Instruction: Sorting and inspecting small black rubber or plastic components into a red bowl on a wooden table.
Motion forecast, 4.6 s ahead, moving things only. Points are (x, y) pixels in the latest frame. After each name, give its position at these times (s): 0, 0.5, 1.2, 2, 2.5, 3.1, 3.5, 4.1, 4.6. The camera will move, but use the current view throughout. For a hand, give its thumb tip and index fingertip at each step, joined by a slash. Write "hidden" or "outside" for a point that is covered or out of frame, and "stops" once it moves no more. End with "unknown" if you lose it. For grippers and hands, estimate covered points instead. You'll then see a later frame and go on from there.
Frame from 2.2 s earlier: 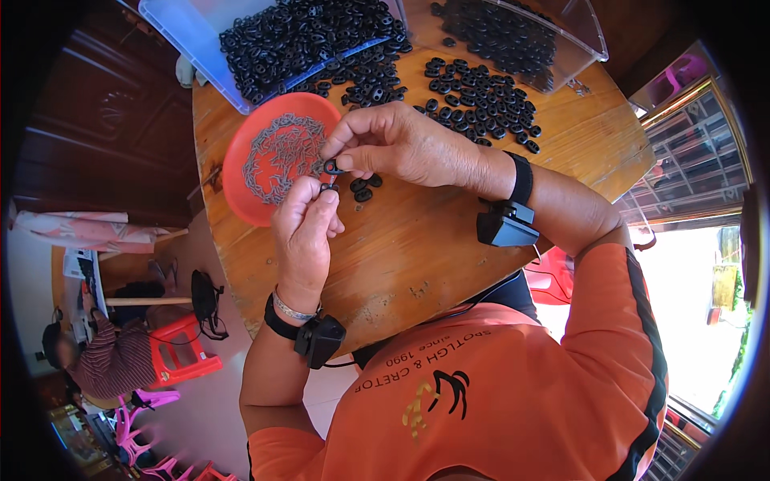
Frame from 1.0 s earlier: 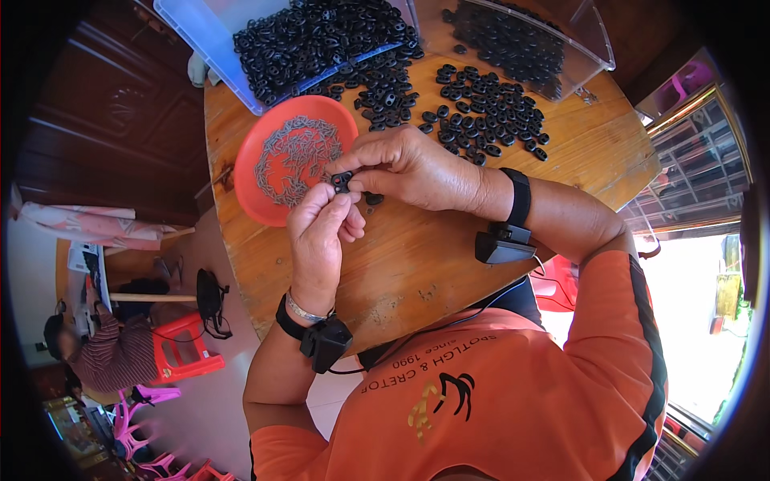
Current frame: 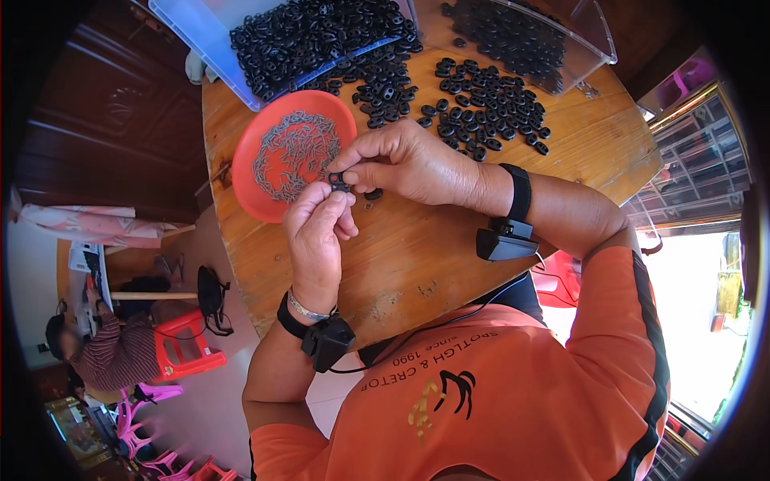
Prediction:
black oval plastic shell: (339, 179) (336, 185) (328, 181) (352, 195) (365, 189) (361, 193) (350, 213) (337, 257) (353, 211)
small black plastic insert: (340, 188) (337, 191) (343, 199) (354, 212) (368, 205) (363, 209) (350, 226) hidden hidden
left hand: (338, 192)/(348, 204) (328, 192)/(345, 204) (320, 190)/(327, 199) (353, 220)/(329, 180) (363, 218)/(337, 175) (360, 220)/(336, 178) (355, 233)/(333, 201) (346, 270)/(323, 236) (350, 230)/(335, 196)
right hand: (350, 181)/(334, 175) (348, 202)/(324, 180) (343, 202)/(311, 177) (372, 222)/(333, 191) (387, 215)/(348, 183) (381, 221)/(343, 190) (366, 235)/(333, 211) (353, 271)/(322, 250) (376, 225)/(340, 201)

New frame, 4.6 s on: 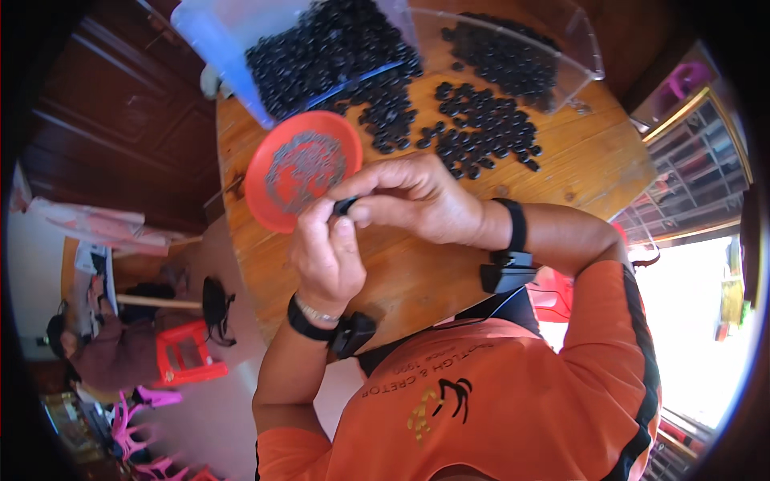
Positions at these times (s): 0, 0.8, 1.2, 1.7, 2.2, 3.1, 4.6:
black oval plastic shell: hidden (352, 216) (374, 207) (408, 192) stops
left hand: (343, 219)/(333, 197) (302, 225)/(291, 209) (302, 226)/(298, 216) (315, 211)/(316, 207) (331, 197)/(333, 195) (332, 202)/(333, 203) (337, 219)/(332, 218)
right hand: (359, 214)/(336, 197) (388, 88)/(382, 74) (374, 223)/(359, 214) (389, 140)/(370, 131) (416, 149)/(403, 143) (403, 168)/(398, 162) (336, 207)/(329, 207)

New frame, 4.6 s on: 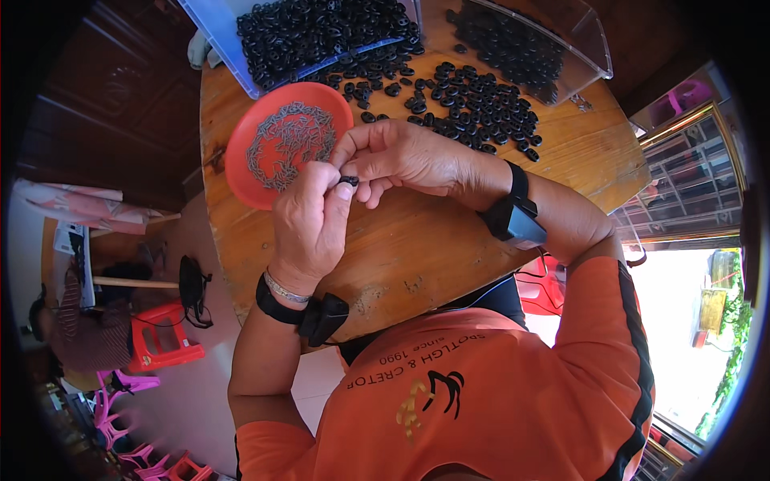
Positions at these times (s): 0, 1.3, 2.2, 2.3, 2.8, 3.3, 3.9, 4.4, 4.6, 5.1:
small black plastic insert: (349, 180) (178, 209) (198, 197) (205, 192) (217, 181) (231, 176) (242, 169) (268, 161) (260, 158) (247, 150)
small metal spring: hidden hidden (221, 177) (223, 175) (230, 171) (239, 166) (239, 154) (248, 150) (251, 148) (252, 142)
left hand: (345, 187)/(338, 185) (179, 214)/(188, 212) (194, 200)/(204, 197) (202, 195)/(214, 193) (212, 184)/(226, 183) (225, 179)/(239, 179) (239, 178)/(238, 170) (265, 168)/(261, 152) (260, 168)/(256, 152) (239, 159)/(254, 155)
right hand: (345, 171)/(335, 172) (264, 185)/(263, 177) (223, 178)/(220, 173) (225, 174)/(220, 171) (235, 170)/(228, 166) (243, 162)/(248, 164) (241, 133)/(247, 145) (255, 144)/(262, 151) (257, 147)/(258, 152) (264, 142)/(262, 140)

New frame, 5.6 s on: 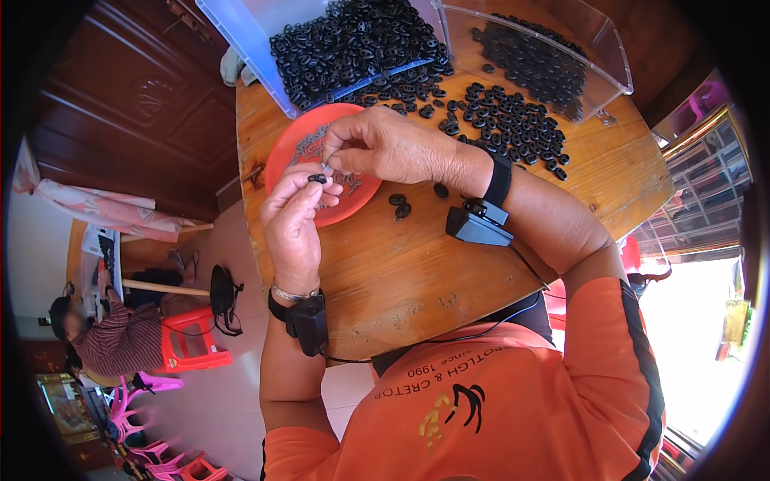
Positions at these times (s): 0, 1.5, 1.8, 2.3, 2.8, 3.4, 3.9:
small black plastic insert: (318, 178) (346, 185) (330, 182) (315, 180) (318, 180) (308, 179) (326, 185)
left hand: (309, 183)/(324, 176) (342, 192)/(342, 189) (330, 189)/(336, 187) (308, 187)/(318, 177) (310, 186)/(322, 175) (303, 185)/(312, 179) (322, 190)/(333, 187)
right hand: (335, 166)/(337, 166) (346, 173)/(345, 167) (341, 171)/(340, 167) (328, 173)/(330, 175) (333, 175)/(339, 179) (338, 166)/(343, 170) (343, 184)/(347, 182)

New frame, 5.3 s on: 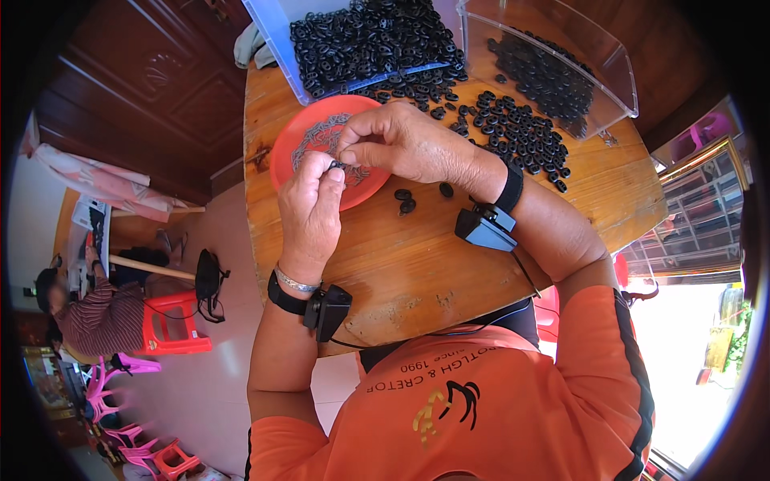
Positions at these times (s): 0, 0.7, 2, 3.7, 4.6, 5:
small black plastic insert: (337, 166) (346, 176) (355, 175) (416, 178) stops
black oval plastic shell: (403, 194) (403, 194) hidden (388, 171) (376, 172) (377, 173)
left hand: (338, 169)/(337, 174) (346, 180)/(344, 182) (355, 178)/(359, 182) (418, 181)/(414, 191) (407, 175)/(413, 188) (409, 178)/(418, 190)
right hand: (347, 160)/(348, 157) (359, 170)/(358, 165) (421, 202)/(417, 198) (434, 169)/(427, 165) (424, 180)/(409, 159) (426, 179)/(410, 158)

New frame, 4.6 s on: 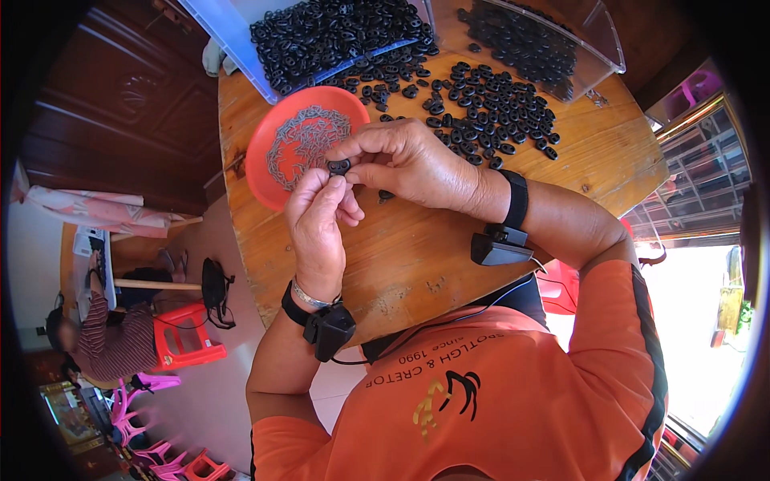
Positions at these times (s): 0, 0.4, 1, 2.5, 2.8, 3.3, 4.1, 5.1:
black oval plastic shell: (339, 166) (341, 165) (348, 167) (370, 168) (353, 169) (355, 168) hidden hidden
left hand: (334, 175)/(344, 189) (338, 178)/(352, 189) (337, 173)/(353, 185) (354, 170)/(377, 182) (336, 176)/(357, 191) (340, 176)/(355, 195) (366, 171)/(376, 184) (332, 175)/(354, 174)
right hand: (353, 178)/(331, 158) (357, 176)/(334, 156) (360, 185)/(342, 161) (375, 187)/(360, 169) (366, 191)/(338, 160) (366, 191)/(334, 157) (384, 185)/(367, 163) (354, 188)/(325, 163)

